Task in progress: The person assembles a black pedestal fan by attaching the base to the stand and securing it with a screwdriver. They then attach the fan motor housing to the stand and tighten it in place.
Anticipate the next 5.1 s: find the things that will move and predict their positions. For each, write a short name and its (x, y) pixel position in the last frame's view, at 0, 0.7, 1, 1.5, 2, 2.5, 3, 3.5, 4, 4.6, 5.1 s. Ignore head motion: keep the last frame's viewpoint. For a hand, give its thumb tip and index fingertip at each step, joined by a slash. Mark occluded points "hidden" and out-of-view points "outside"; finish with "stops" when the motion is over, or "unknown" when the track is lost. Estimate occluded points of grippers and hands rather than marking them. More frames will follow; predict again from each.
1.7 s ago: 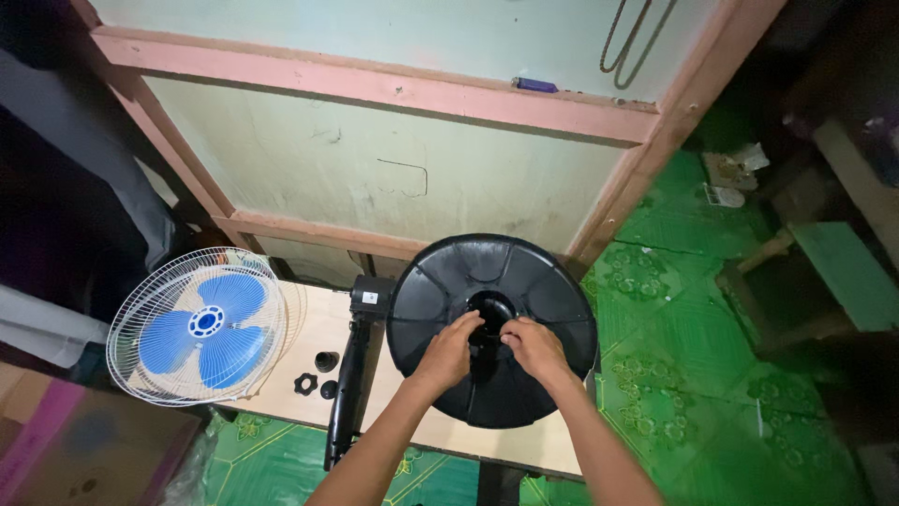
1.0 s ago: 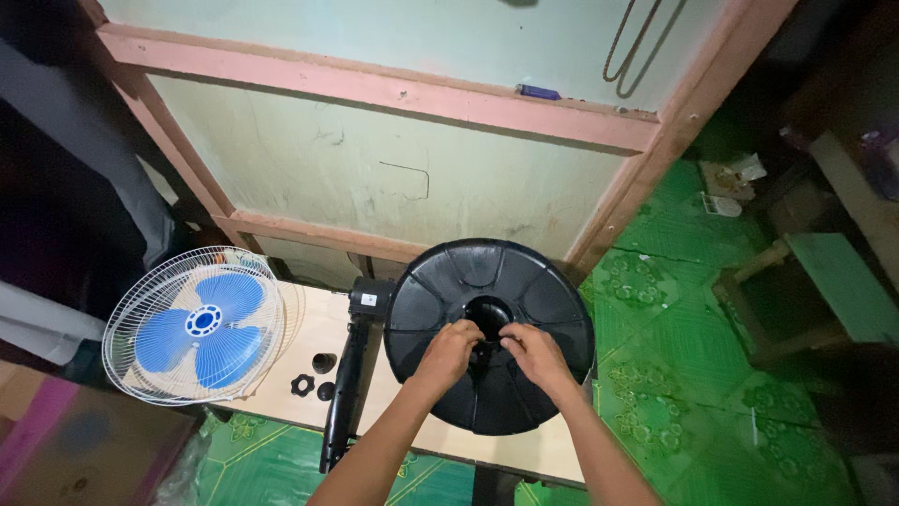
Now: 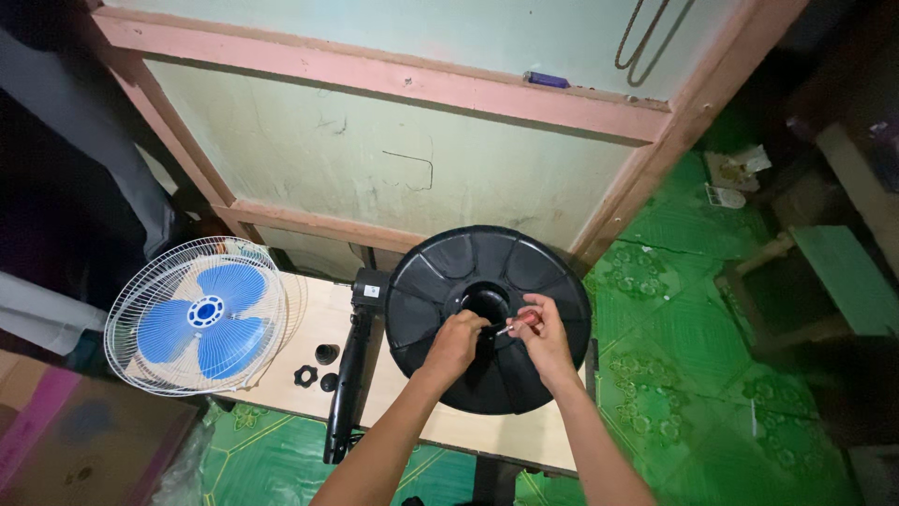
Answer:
red-handled screwdriver: (520, 322) (521, 326) (521, 328) (511, 324) stops
left hand: (475, 329)/(488, 323) (481, 330)/(493, 325) (481, 332)/(495, 328) (478, 331)/(494, 326) (491, 339)/(496, 329) (497, 342)/(497, 329) (494, 340)/(490, 332) (494, 341)/(494, 331) (501, 341)/(496, 327) (510, 344)/(499, 326) (500, 340)/(490, 328)
right hand: (516, 323)/(524, 298) (513, 330)/(523, 313) (513, 332)/(521, 316) (504, 334)/(514, 311) (498, 337)/(502, 319) (497, 337)/(501, 322) (489, 322)/(512, 322) (492, 326)/(506, 321) (496, 332)/(503, 325) (511, 341)/(501, 328) (491, 317)/(517, 321)

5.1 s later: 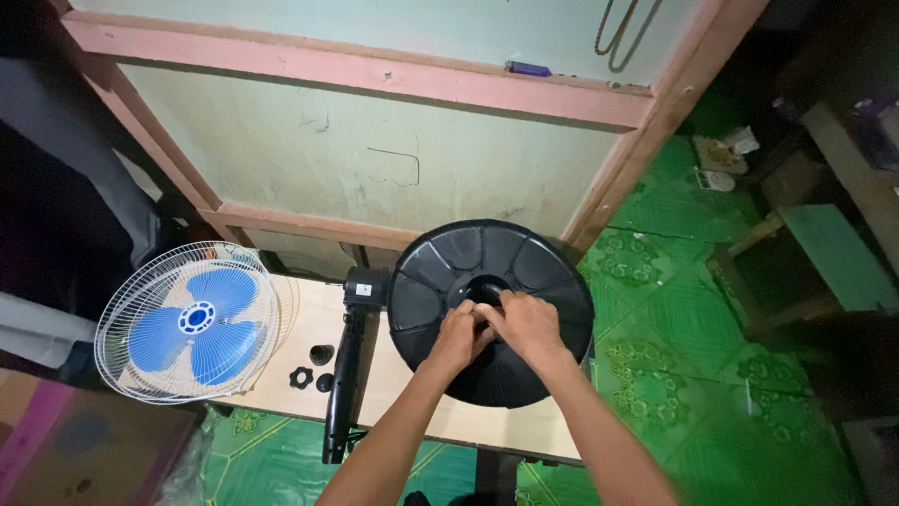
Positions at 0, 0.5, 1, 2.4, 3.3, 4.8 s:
right hand: (482, 308)/(508, 311) (483, 312)/(504, 307) (492, 320)/(497, 312) (480, 303)/(506, 308) (490, 315)/(503, 308) (498, 325)/(492, 309)

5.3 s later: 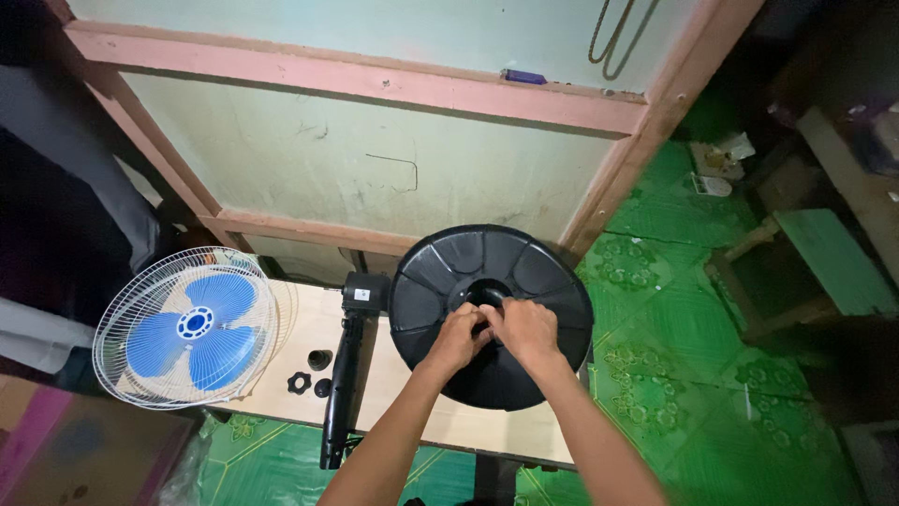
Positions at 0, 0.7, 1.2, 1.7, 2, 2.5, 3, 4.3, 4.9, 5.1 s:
right hand: (484, 307)/(507, 318) (489, 318)/(503, 314) (498, 326)/(499, 317) (496, 326)/(488, 307) (485, 305)/(510, 312) (486, 312)/(504, 313) (493, 318)/(503, 312) (490, 330)/(492, 300) (485, 310)/(508, 319) (488, 312)/(506, 316)

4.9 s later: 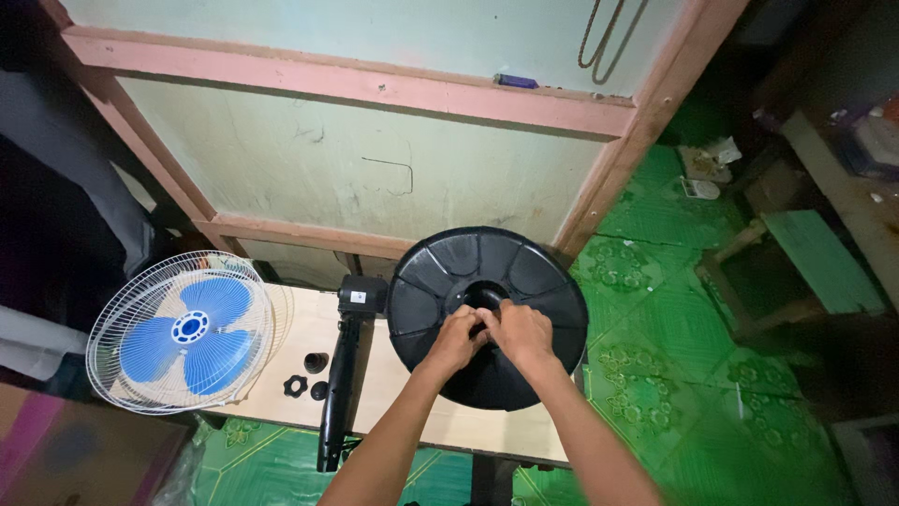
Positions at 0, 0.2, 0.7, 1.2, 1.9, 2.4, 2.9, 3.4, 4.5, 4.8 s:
right hand: (481, 310)/(505, 320) (484, 313)/(502, 317) (492, 322)/(501, 314) (501, 329)/(490, 316) (482, 306)/(511, 318) (486, 316)/(505, 315) (497, 321)/(503, 315) (493, 326)/(486, 302) (493, 321)/(504, 314) (496, 324)/(500, 313)

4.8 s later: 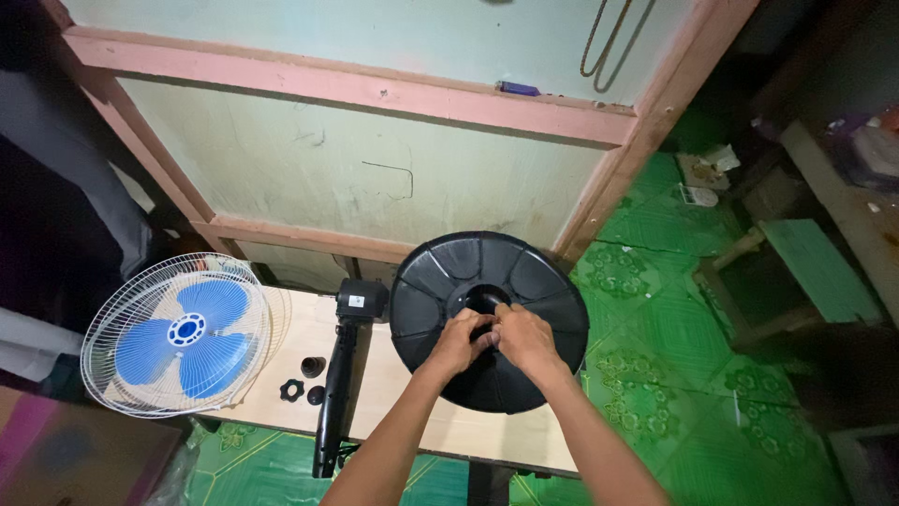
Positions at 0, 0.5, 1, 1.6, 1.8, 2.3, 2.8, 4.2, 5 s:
left hand: (496, 336)/(495, 317) (497, 337)/(493, 323) (494, 335)/(490, 322) (479, 336)/(489, 320) (481, 333)/(492, 319) (486, 332)/(494, 319) (502, 337)/(492, 314) (477, 346)/(487, 320) (480, 344)/(487, 323)
right hand: (496, 331)/(501, 320) (497, 336)/(496, 324) (487, 313)/(508, 316) (492, 315)/(510, 320) (496, 319)/(508, 318) (502, 323)/(500, 318) stops

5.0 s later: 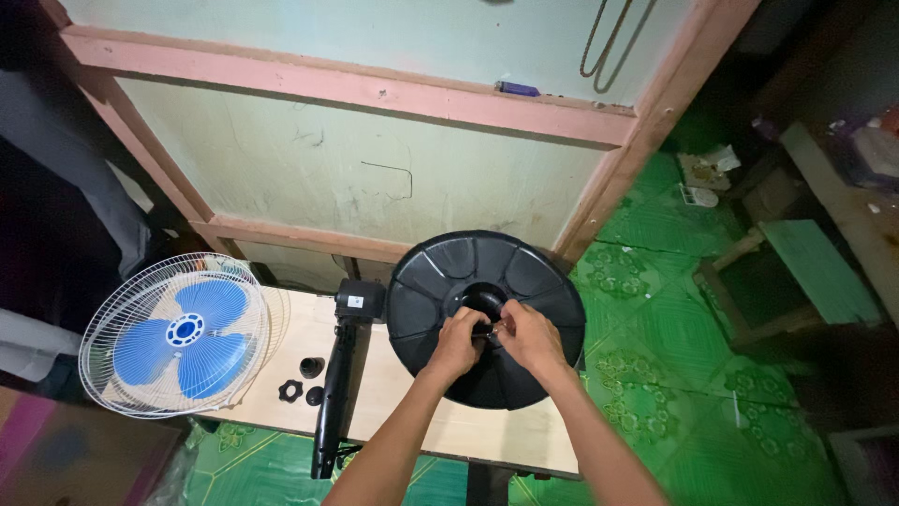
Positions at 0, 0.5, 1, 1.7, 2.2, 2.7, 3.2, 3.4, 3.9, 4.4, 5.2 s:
red-handled screwdriver: (497, 327) (500, 325) (507, 321) (517, 324) (517, 327) (515, 328) (516, 328) (517, 326) (516, 326) (513, 332) hidden
right hand: (498, 328)/(506, 317) (499, 329)/(506, 317) (502, 323)/(515, 313) (527, 317)/(527, 318) (529, 321)/(523, 320) (528, 316)/(521, 322) (530, 316)/(523, 318) (533, 312)/(525, 312) (529, 312)/(524, 313) (520, 324)/(512, 325) (498, 340)/(499, 336)

